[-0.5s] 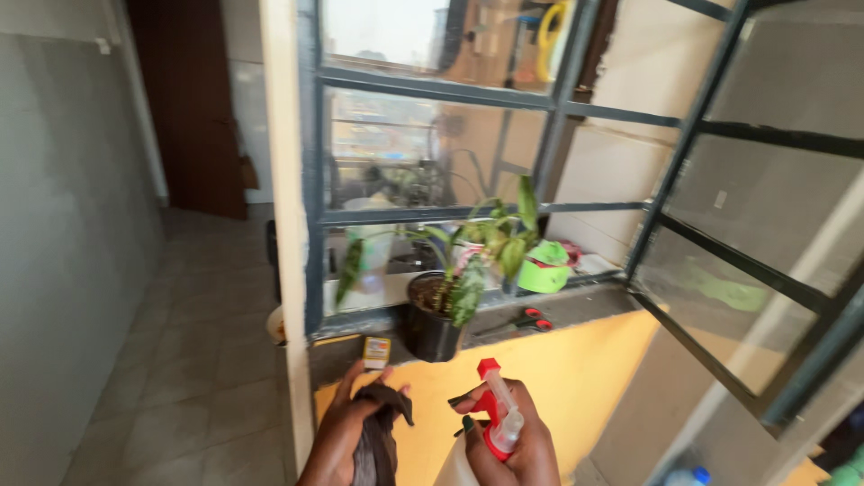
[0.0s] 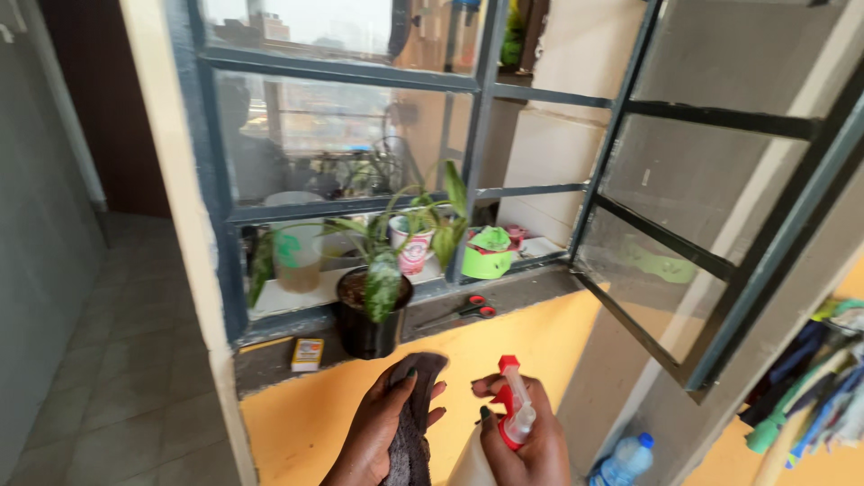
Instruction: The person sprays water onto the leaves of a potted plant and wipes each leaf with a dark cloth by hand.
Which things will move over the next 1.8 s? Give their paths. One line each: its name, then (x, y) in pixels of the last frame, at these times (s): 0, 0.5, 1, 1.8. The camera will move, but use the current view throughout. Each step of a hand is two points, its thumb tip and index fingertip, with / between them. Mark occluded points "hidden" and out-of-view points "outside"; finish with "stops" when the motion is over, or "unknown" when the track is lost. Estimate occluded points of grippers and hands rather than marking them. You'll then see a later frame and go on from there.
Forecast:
dark cloth: (412, 421) (476, 424) (563, 454) outside
spray bottle with red nozzle: (505, 429) (574, 455) outside outside
left hand: (407, 376)/(418, 359) (461, 365)/(487, 366) (555, 401)/(591, 402) outside
right hand: (493, 421)/(496, 381) (562, 447)/(567, 409) outside/(653, 472) outside

